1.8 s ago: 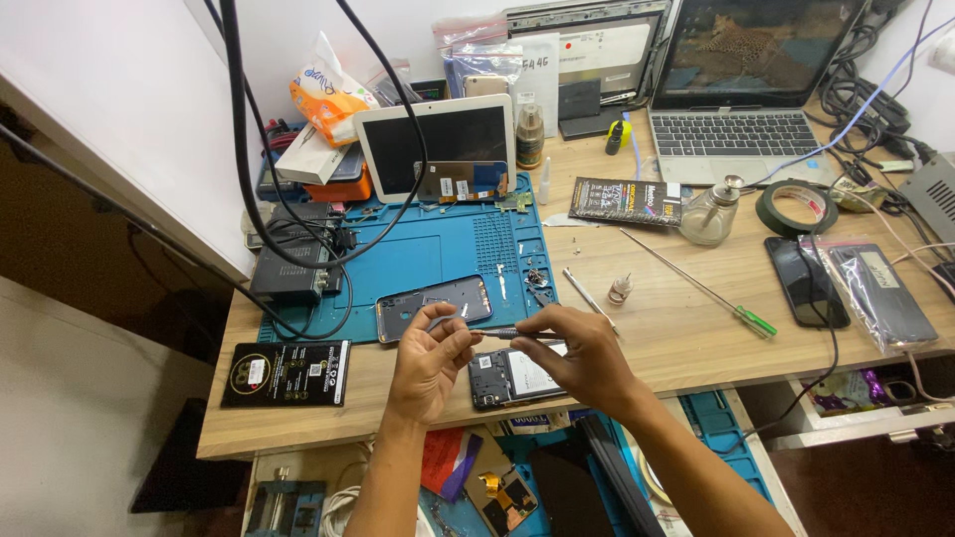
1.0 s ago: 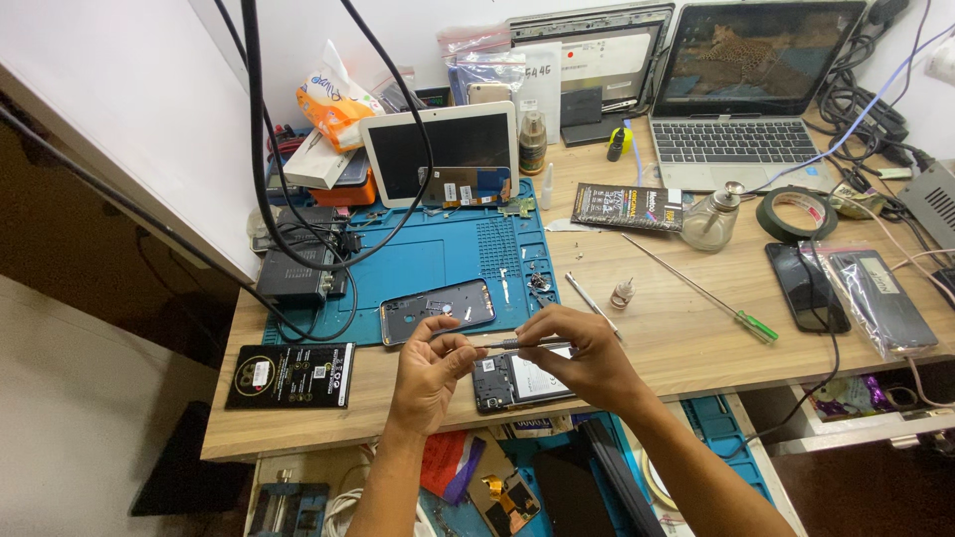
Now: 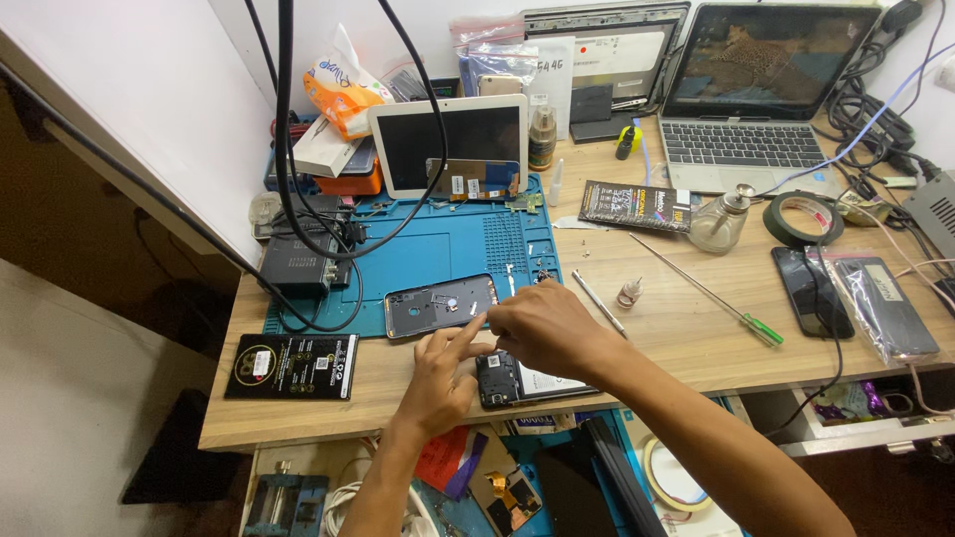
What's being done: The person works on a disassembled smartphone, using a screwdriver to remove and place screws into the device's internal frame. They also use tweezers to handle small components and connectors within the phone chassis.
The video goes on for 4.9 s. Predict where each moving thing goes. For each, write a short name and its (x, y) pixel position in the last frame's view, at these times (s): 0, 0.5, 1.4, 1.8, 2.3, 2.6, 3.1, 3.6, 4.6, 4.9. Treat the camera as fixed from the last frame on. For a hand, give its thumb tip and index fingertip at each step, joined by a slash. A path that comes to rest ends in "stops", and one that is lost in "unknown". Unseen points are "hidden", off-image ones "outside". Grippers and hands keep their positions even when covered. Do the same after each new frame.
small dark precision screwdriver: hidden hidden hidden hidden hidden hidden hidden (504, 329) (574, 379) (561, 389)
left hand: (465, 388)/(485, 314) (467, 390)/(486, 320) (420, 311)/(419, 308) (436, 304)/(428, 308) (433, 289)/(430, 297) (446, 321)/(436, 312) (457, 355)/(449, 350) (464, 360)/(444, 342) (515, 386)/(499, 345) (507, 409)/(520, 363)
right hand: (504, 334)/(504, 340) (498, 338)/(496, 339) (490, 334)/(472, 320) (491, 344)/(472, 319) (485, 336)/(480, 320) (486, 336)/(497, 327) (487, 346)/(473, 314) (504, 330)/(500, 326) (573, 386)/(560, 377) (564, 391)/(558, 389)

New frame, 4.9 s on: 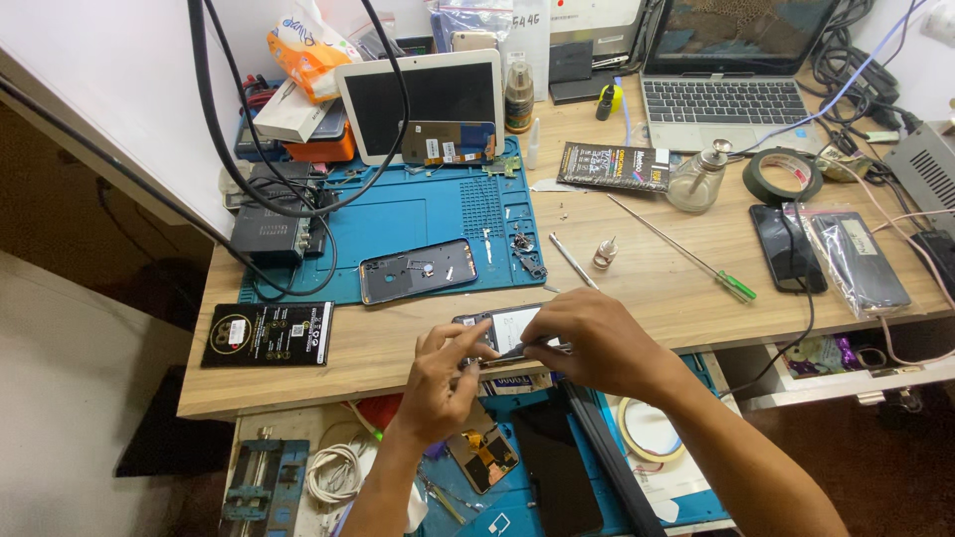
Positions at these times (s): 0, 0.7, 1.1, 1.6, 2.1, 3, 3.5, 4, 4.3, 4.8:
small dark precision screwdriver: (528, 346) hidden hidden hidden hidden hidden hidden hidden hidden (511, 325)
left hand: (478, 368)/(490, 322) (471, 392)/(483, 322) (470, 392)/(483, 327) (398, 309)/(403, 289) (400, 275)/(396, 271) (403, 269)/(400, 273) (396, 254)/(395, 262) (399, 271)/(403, 263) (407, 274)/(414, 265) (445, 307)/(436, 286)
right hand: (532, 348)/(525, 346) (497, 347)/(512, 352) (483, 360)/(500, 346) (494, 355)/(483, 341) (496, 350)/(489, 336) (500, 352)/(497, 341) (494, 351)/(493, 341) (502, 349)/(499, 338) (493, 348)/(485, 336) (515, 327)/(502, 327)

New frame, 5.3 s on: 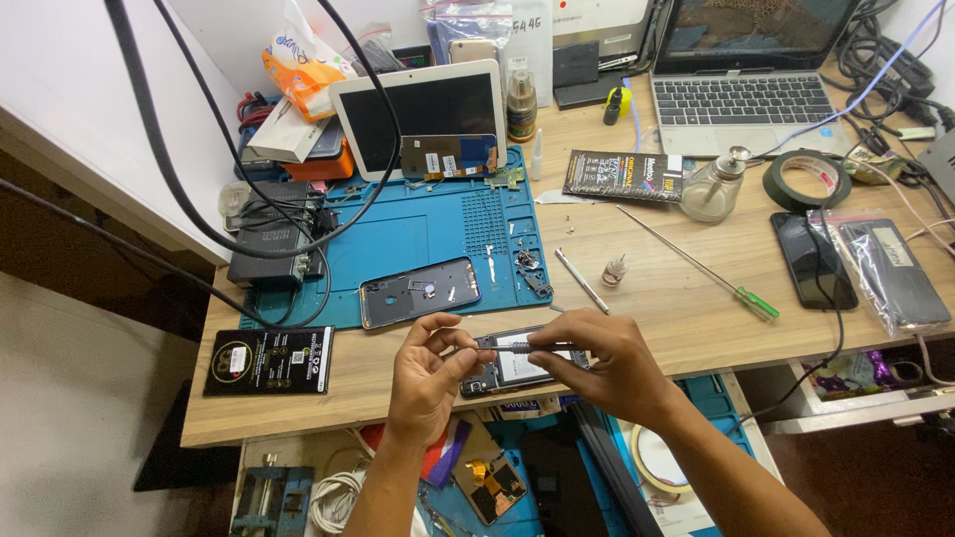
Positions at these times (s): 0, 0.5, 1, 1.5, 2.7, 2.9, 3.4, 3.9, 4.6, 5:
small dark precision screwdriver: (534, 348) (531, 345) (525, 349) (495, 354) hidden hidden hidden hidden (488, 370) (487, 372)
left hand: (471, 352)/(459, 323) (476, 357)/(463, 331) (478, 371)/(479, 321) (471, 395)/(482, 326) (389, 303)/(386, 300) (401, 292)/(397, 291) (393, 280)/(392, 287) (403, 343)/(409, 337) (433, 373)/(421, 350) (436, 375)/(423, 352)
right hand: (533, 363)/(529, 341) (526, 356)/(522, 340) (526, 359)/(527, 348) (498, 348)/(519, 356) (483, 363)/(479, 343) (482, 355)/(478, 340) (494, 351)/(476, 336) (488, 349)/(483, 329) (484, 380)/(478, 364) (485, 385)/(473, 375)

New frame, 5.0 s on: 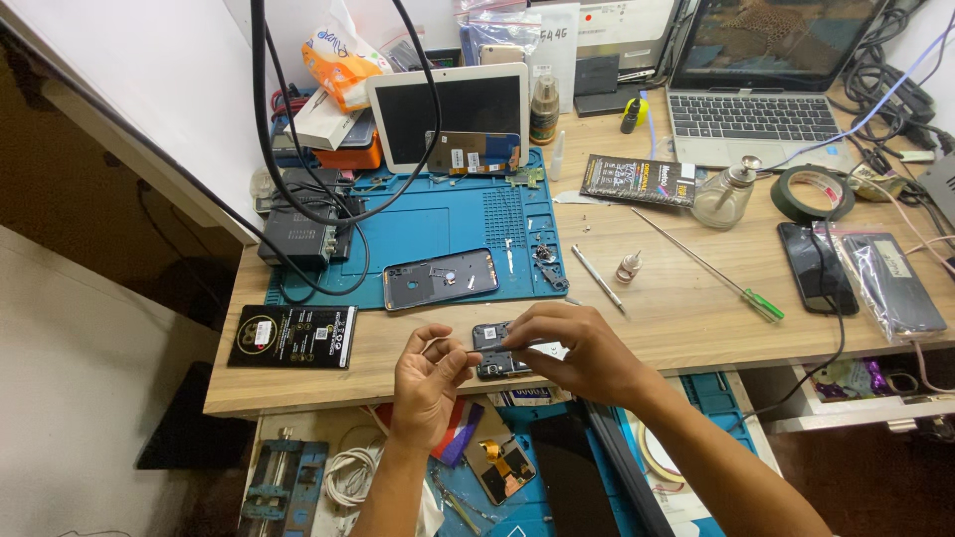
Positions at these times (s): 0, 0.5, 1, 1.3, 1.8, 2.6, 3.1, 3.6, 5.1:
left hand: (460, 353)/(447, 332) (487, 376)/(471, 329) (463, 402)/(472, 337) (462, 406)/(472, 342) (454, 400)/(462, 343) (479, 387)/(478, 362) (481, 384)/(479, 358) (480, 384)/(480, 362) (410, 257)/(410, 271)
right hand: (512, 359)/(502, 347) (508, 359)/(508, 352) (482, 356)/(504, 362) (476, 360)/(500, 362) (464, 366)/(492, 357) (467, 370)/(473, 357) (473, 370)/(473, 354) (468, 355)/(501, 357) (485, 370)/(483, 357)

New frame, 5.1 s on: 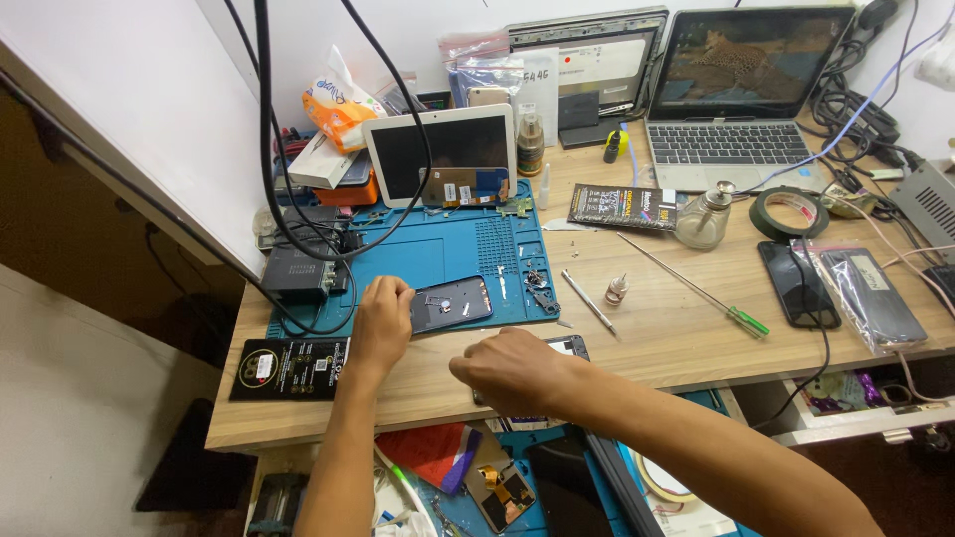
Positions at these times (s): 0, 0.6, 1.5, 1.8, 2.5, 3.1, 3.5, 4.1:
left hand: (406, 288)/(406, 301) (436, 350)/(425, 338) (549, 351)/(531, 333) (560, 354)/(540, 332) (577, 385)/(599, 328) (577, 413)/(592, 339) (573, 408)/(584, 338) (402, 316)/(400, 314)
right hand: (481, 395)/(479, 382) (484, 392)/(481, 376) (621, 368)/(620, 349) (629, 359)/(618, 349) (641, 364)/(631, 359) (606, 359)/(622, 365) (580, 368)/(618, 361) (601, 366)/(593, 355)

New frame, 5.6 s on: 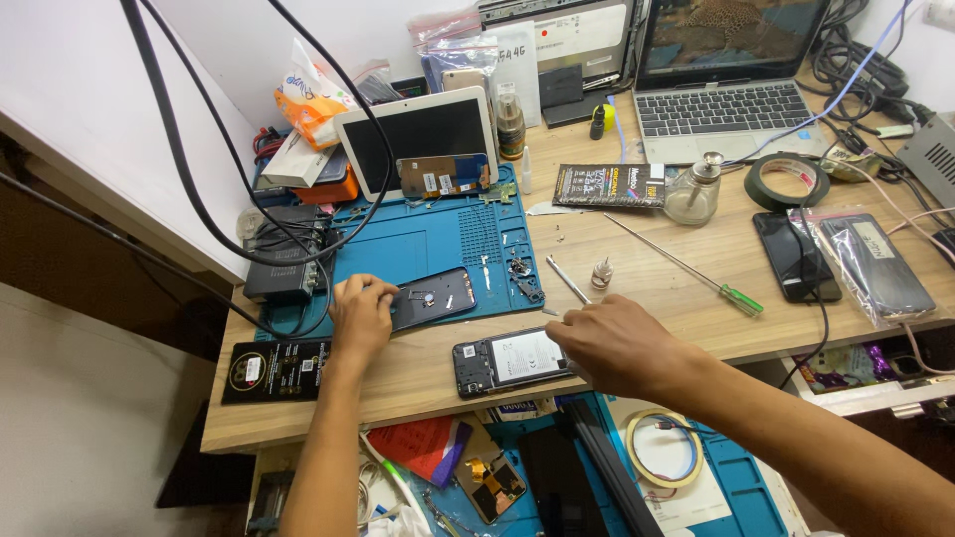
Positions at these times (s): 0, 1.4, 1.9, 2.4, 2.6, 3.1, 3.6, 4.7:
left hand: (386, 296)/(394, 297) (460, 424)/(459, 417) (494, 414)/(494, 407) (519, 409)/(514, 400) (522, 389)/(509, 374) (542, 360)/(524, 329) (559, 365)/(536, 328) (565, 410)/(578, 336)
right hand: (576, 359)/(569, 343) (583, 339)/(572, 338) (583, 341)/(581, 342) (572, 349)/(578, 348) (579, 338)/(589, 341) (611, 371)/(613, 362) (621, 369)/(623, 356) (599, 362)/(618, 363)

